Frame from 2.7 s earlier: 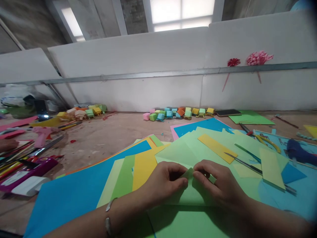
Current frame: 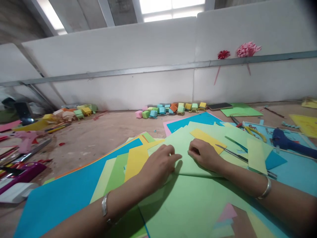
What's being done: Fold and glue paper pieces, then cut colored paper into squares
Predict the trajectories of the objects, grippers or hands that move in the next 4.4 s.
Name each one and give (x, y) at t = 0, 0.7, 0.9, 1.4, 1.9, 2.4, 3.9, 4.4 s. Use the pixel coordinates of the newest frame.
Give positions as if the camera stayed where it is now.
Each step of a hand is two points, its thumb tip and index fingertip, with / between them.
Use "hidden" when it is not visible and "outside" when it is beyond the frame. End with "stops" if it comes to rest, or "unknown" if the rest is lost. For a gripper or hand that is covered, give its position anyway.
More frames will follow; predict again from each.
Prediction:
light green paper sheet: (188, 165) (192, 165) (192, 165) (198, 166) (198, 163) (196, 163) (202, 143) (209, 141)
light green paper sheet: (161, 147) (161, 147) (161, 147) (161, 147) (161, 147) (161, 147) (168, 165) (166, 161)
left hand: (169, 165)/(179, 164) (181, 177)/(187, 177) (181, 179)/(187, 181) (200, 184)/(207, 177) (213, 190)/(217, 180) (212, 210)/(207, 174) (157, 152)/(160, 143) (157, 155)/(162, 140)
right hand: (191, 150)/(193, 154) (191, 151)/(194, 154) (191, 151)/(194, 154) (191, 151)/(193, 154) (190, 151)/(192, 154) (190, 151)/(192, 154) (210, 130)/(208, 133) (187, 158)/(175, 158)

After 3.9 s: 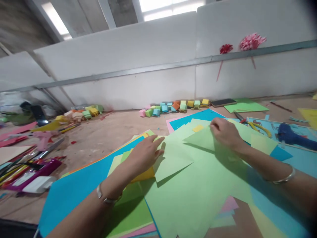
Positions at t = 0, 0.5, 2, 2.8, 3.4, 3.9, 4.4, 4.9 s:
light green paper sheet: (171, 161) (170, 157) (181, 161) (175, 150) (193, 165) (184, 164) (180, 161) (178, 166)
metal craft knife: (248, 155) (248, 155) (248, 155) (248, 155) hidden hidden (224, 157) (217, 171)
left hand: (161, 149)/(163, 140) (160, 151)/(165, 137) (175, 157)/(177, 161) (172, 146)/(169, 133) (187, 178)/(191, 156) (168, 175)/(180, 182) (185, 177)/(190, 181) (188, 176)/(189, 177)
right hand: (212, 126)/(210, 129) (189, 154)/(178, 154) (186, 155)/(196, 161) (183, 156)/(179, 147) unknown

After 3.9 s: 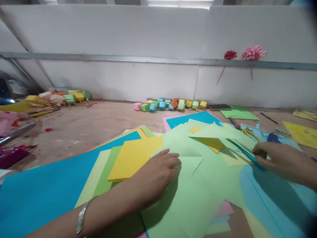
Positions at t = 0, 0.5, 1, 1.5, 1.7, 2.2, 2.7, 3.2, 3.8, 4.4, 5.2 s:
light green paper sheet: (181, 165) (177, 161) (174, 166) (175, 166) (175, 165) (176, 166) (175, 166) (174, 166) (174, 167) stops
metal craft knife: hidden (222, 161) (212, 173) (211, 174) (211, 174) (210, 174) (210, 174) (208, 175) (208, 176) (207, 176) (204, 178)
left hand: (163, 176)/(176, 185) (182, 179)/(187, 183) (185, 178)/(186, 180) (190, 172)/(187, 178) (189, 171)/(186, 177) (194, 172)/(185, 178) (194, 172)/(186, 178) (194, 172)/(186, 178) (192, 173)/(184, 178) (187, 179)/(182, 178) (184, 181)/(183, 177)

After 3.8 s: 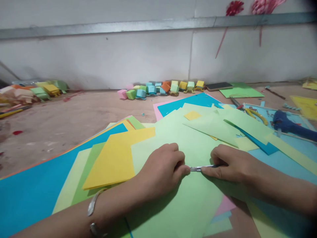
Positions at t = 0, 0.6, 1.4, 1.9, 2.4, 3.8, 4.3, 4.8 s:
metal craft knife: (206, 169) (204, 169) (200, 170) (200, 171) (199, 173) (195, 175) (191, 177) (185, 181)
left hand: (187, 166)/(179, 173) (182, 173)/(176, 174) (179, 176)/(177, 173) (178, 177)/(175, 174) (177, 175)/(175, 173) (176, 176)/(176, 173) (167, 176)/(177, 174) (164, 173)/(176, 176)
right hand: (202, 167)/(225, 170) (202, 168)/(224, 172) (201, 170)/(220, 171) (198, 170)/(221, 174) (205, 180)/(217, 178) (193, 175)/(215, 181) (192, 174)/(212, 180) (183, 183)/(203, 186)

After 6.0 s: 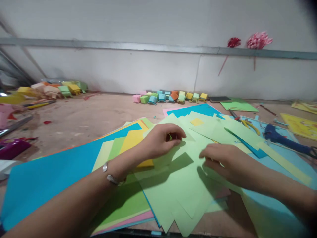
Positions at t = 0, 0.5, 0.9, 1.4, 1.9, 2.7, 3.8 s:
light green paper sheet: (171, 151) (173, 157) (179, 135) (179, 139) (182, 144) (180, 146) (176, 143)
left hand: (178, 143)/(183, 142) (174, 150)/(186, 153) (163, 118)/(156, 112) (170, 131)/(172, 130) (181, 133)/(172, 148) (177, 138)/(180, 141) (170, 132)/(169, 137)
right hand: (206, 163)/(205, 167) (190, 139)/(186, 134) (194, 135)/(192, 134) (200, 137)/(191, 137) (193, 141)/(199, 148) (195, 139)/(196, 140) (196, 137)/(195, 137)

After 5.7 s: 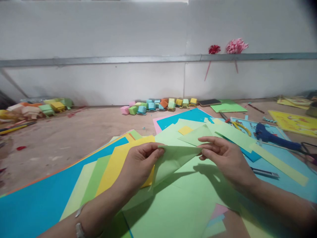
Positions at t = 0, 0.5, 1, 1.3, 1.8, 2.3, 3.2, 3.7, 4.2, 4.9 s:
light green paper sheet: (173, 161) (173, 169) (171, 180) (178, 158) (177, 150) (176, 159) (176, 157) (175, 158) (175, 158) (174, 155)
right hand: (201, 149)/(197, 141) (197, 157)/(201, 169) (177, 156)/(178, 163) (181, 138)/(183, 145) (186, 133)/(186, 136) (180, 143)/(182, 149) stops

